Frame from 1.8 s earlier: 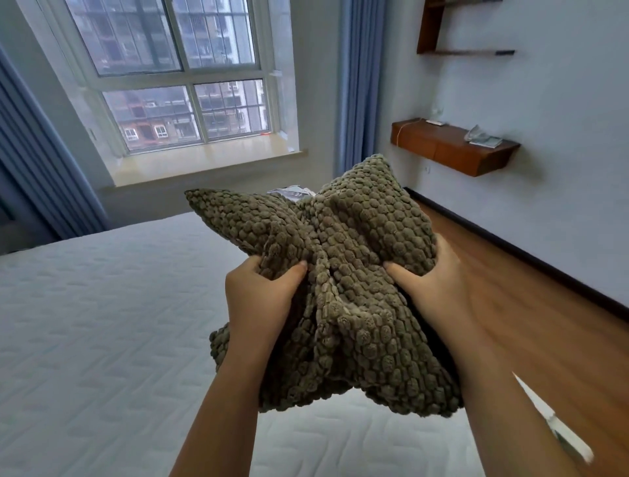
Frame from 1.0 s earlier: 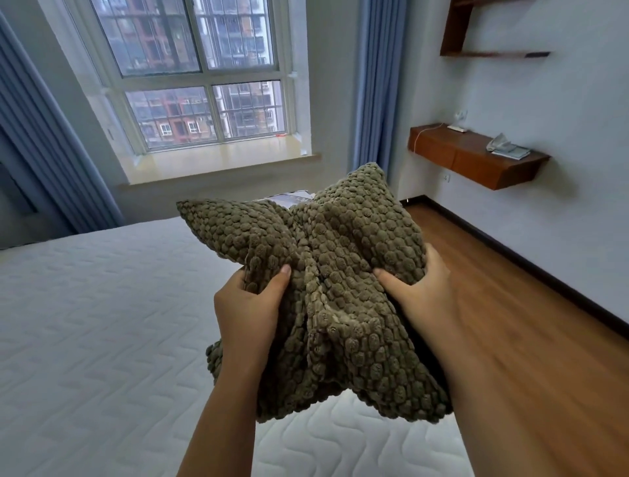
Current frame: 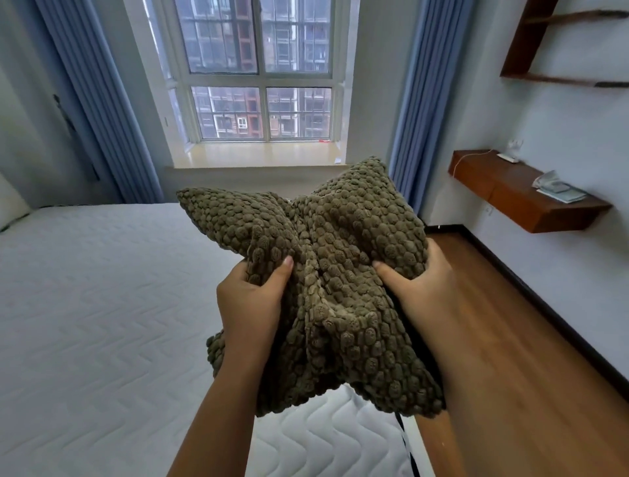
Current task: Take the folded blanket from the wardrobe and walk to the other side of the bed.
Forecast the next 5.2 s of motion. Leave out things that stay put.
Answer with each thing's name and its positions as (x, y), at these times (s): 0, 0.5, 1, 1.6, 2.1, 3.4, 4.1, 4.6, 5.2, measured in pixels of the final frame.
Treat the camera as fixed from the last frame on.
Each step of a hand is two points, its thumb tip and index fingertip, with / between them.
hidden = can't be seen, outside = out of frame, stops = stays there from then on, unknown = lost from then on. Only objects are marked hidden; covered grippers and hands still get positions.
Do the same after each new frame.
olive green knitted blanket: (322, 293) (360, 302) (495, 284) (526, 281) (585, 272) (495, 179) (414, 132) (359, 116) (325, 107)
left hand: (291, 254)/(284, 258) (335, 258)/(325, 255) (467, 251)/(461, 253) (504, 245)/(502, 243) (563, 239)/(567, 241) (480, 165)/(477, 165) (401, 121)/(398, 123) (349, 108)/(348, 107) (316, 103)/(315, 102)
right hand: (370, 261)/(395, 235) (408, 277)/(435, 258) (533, 253)/(548, 229) (560, 256)/(578, 239) (616, 249)/outside (510, 168)/(514, 163) (422, 123)/(427, 119) (364, 108)/(366, 107) (328, 99)/(329, 97)

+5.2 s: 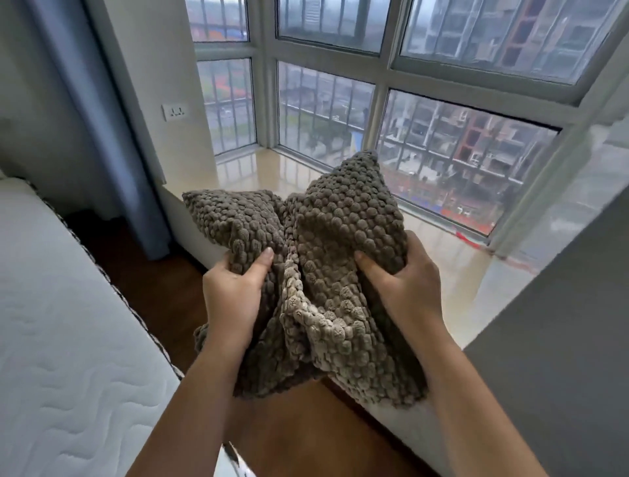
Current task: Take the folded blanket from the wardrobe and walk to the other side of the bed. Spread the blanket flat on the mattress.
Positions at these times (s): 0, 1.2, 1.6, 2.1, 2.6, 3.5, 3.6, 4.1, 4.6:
olive green knitted blanket: (309, 287) (100, 130) (37, 105) outside outside outside outside outside outside
left hand: (269, 246)/(260, 244) (62, 120)/(63, 118) outside outside outside outside outside outside outside
right hand: (354, 254)/(375, 239) (116, 115)/(121, 104) (50, 90)/(55, 85) outside outside outside outside outside outside

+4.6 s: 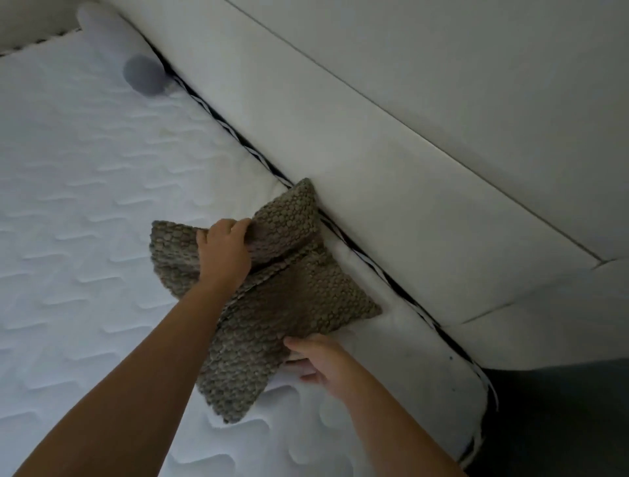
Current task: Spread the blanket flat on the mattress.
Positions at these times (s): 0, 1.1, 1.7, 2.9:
olive green knitted blanket: (260, 290) (260, 297) (265, 297) (269, 300)
left hand: (240, 246)/(242, 216) (294, 317)/(268, 278) (296, 323)/(252, 287) (271, 323)/(247, 301)
right hand: (280, 339)/(285, 345) (320, 311)/(335, 320) (288, 307)/(290, 268) (295, 296)/(295, 267)

